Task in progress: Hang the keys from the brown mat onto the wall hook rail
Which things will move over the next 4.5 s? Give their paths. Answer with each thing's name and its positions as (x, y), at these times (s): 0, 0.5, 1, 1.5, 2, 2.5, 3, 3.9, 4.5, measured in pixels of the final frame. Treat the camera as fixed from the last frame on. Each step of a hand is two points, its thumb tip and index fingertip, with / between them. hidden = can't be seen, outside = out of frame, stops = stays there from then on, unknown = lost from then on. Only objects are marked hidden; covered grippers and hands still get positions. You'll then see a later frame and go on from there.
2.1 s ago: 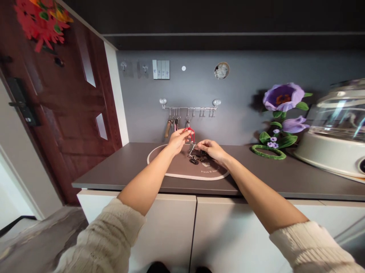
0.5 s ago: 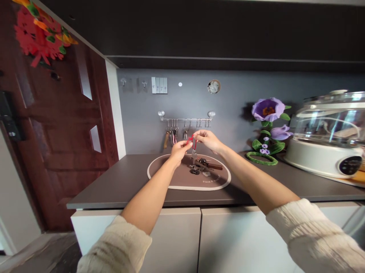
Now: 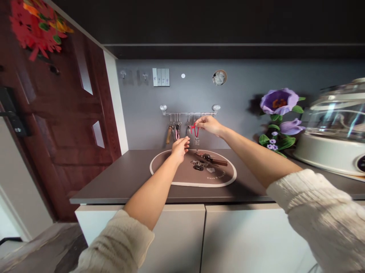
keys with red cord loop: (196, 134) (196, 128) (195, 124) (195, 128) stops
left hand: (189, 136)/(189, 139) (186, 138)/(186, 140) (185, 138)/(186, 140) (186, 139)/(186, 140) (186, 139)/(186, 141) (187, 139)/(187, 141) (189, 139)/(188, 141) (193, 147)/(191, 146) (193, 147)/(191, 146)
right hand: (194, 125)/(196, 126) (194, 119)/(196, 119) (195, 117)/(194, 117) (197, 120)/(195, 120) (196, 123)/(195, 123) (195, 128)/(196, 124) (195, 133)/(195, 129) (197, 134)/(198, 130) (200, 138)/(201, 135)

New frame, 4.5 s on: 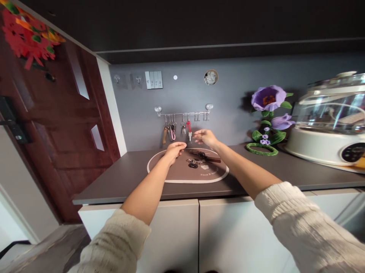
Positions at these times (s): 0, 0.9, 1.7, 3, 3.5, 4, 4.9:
small black-headed key: (193, 165) hidden (191, 156) (194, 145) (197, 126) stops
left hand: (187, 145)/(186, 145) (186, 147)/(184, 146) (190, 147)/(188, 147) (193, 144)/(193, 144) (191, 144)/(191, 146) stops

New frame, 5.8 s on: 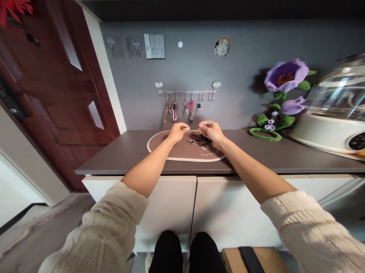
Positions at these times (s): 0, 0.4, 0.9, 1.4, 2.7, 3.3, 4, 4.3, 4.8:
key bunch with metal clasp: (195, 142) (195, 142) (191, 141) (191, 133) (197, 130) (207, 116) (204, 108) (205, 110) (205, 112)
left hand: (189, 129)/(190, 128) (188, 139)/(191, 138) (188, 138)/(189, 138) (190, 128)/(190, 128) (196, 126)/(195, 124) (191, 126)/(193, 128) stops
right hand: (199, 125)/(200, 126) (196, 137)/(194, 138) (196, 137)/(194, 137) (195, 131)/(194, 132) (200, 123)/(200, 125) (209, 106)/(210, 110) (207, 99)/(208, 99) (207, 101)/(207, 101) (206, 105)/(206, 105)

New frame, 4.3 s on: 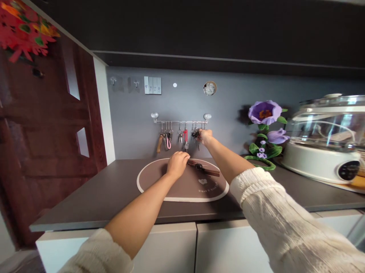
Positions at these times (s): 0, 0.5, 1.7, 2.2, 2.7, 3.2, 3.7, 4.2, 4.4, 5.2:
keys with brown leather strap: (206, 170) (206, 170) (206, 170) (198, 168) (197, 168) (195, 167) (192, 168) (192, 163) (194, 161) (207, 142)
right hand: (199, 130)/(199, 130) (199, 133)/(199, 134) (198, 159)/(198, 159) (194, 168)/(193, 165) (194, 166)/(193, 164) (192, 157)/(192, 157) (191, 156)/(191, 154) (193, 153)/(191, 153) (194, 153)/(193, 153) (204, 132)/(205, 135)

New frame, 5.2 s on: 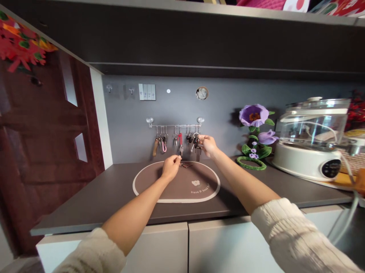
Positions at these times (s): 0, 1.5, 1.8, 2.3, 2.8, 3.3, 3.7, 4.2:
small key with red tag: (184, 165) (184, 165) (184, 165) (184, 165) (184, 165) (183, 165) (181, 162) (178, 160)
left hand: (180, 156)/(182, 162) (180, 157)/(181, 163) (179, 156)/(181, 163) (177, 157)/(178, 161) (175, 162)/(177, 162) (175, 164)/(177, 163) (175, 159)/(177, 159) (177, 154)/(178, 156)
right hand: (196, 136)/(197, 138) (197, 137)/(198, 138) (200, 137)/(201, 137) (189, 150)/(189, 149) (185, 163)/(183, 162) (184, 164)/(182, 164) (181, 159)/(181, 160) (180, 155)/(181, 154)

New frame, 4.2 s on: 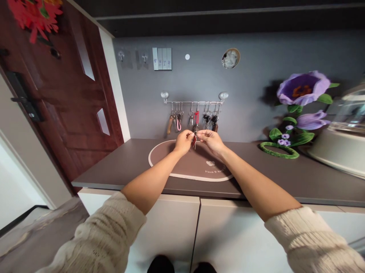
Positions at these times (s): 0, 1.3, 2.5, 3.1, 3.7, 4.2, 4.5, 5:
small key with red tag: (195, 140) (224, 119) (223, 120) (219, 119) stops
left hand: (193, 134)/(194, 136) (197, 137)/(197, 142) (195, 138)/(195, 141) (188, 142)/(181, 124) (180, 160)/(169, 131) (179, 150)/(165, 130) (178, 130)/(166, 119) (186, 117)/(180, 118)
right hand: (197, 135)/(198, 133) (224, 117)/(224, 115) (224, 122)/(224, 120) (212, 133)/(213, 128) (200, 158)/(210, 132) (200, 153)/(207, 132) (212, 129)/(227, 118) (207, 119)/(213, 119)

